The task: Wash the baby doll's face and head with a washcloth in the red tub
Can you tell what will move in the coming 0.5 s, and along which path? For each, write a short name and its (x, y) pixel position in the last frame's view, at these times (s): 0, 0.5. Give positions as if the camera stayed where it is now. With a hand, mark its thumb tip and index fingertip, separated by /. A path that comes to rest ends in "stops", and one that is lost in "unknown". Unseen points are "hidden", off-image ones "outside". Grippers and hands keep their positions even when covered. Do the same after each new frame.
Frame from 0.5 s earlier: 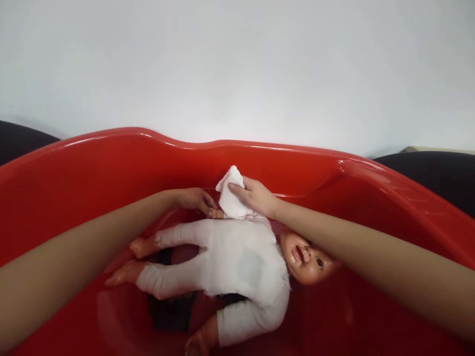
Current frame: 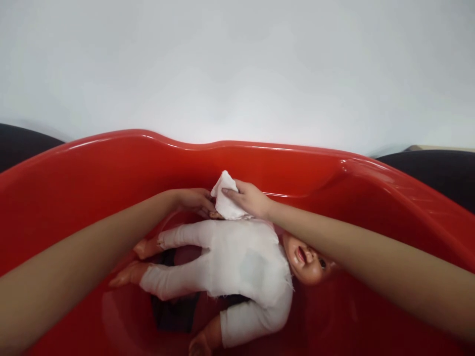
left hand: (218, 216)/(222, 213) (220, 191)/(227, 198)
right hand: (222, 191)/(224, 195) (214, 202)/(217, 202)

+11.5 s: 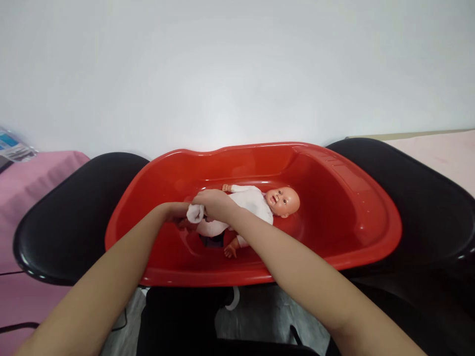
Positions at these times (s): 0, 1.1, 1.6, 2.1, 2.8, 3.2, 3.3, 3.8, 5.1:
white washcloth: (195, 213) (196, 209) (195, 204) (210, 187) (208, 181) (203, 179) stops
right hand: (202, 212)/(197, 210) (206, 212)/(203, 213) (204, 211)/(204, 210) (210, 181)/(211, 185) (204, 182)/(213, 168) (210, 177)/(220, 170) (211, 177)/(220, 170) (212, 176)/(226, 170) (207, 179)/(206, 177)

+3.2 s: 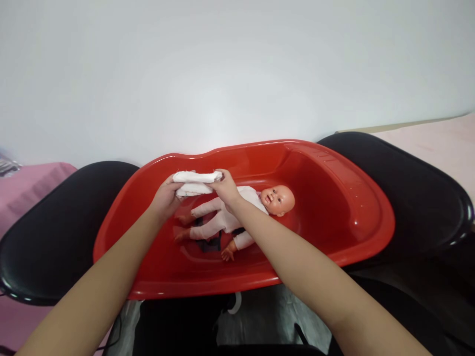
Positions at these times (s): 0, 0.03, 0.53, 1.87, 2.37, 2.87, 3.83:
left hand: (190, 182)/(191, 174) (190, 182)/(191, 174) (187, 173)/(193, 175) (191, 179)/(185, 170) (192, 187)/(186, 186) (184, 185)/(182, 183) (198, 189)/(195, 182)
right hand: (203, 181)/(213, 172) (203, 180)/(213, 173) (205, 179)/(220, 172) (199, 183)/(198, 181) (211, 194)/(201, 188) (209, 185)/(205, 179) (203, 183)/(204, 183)

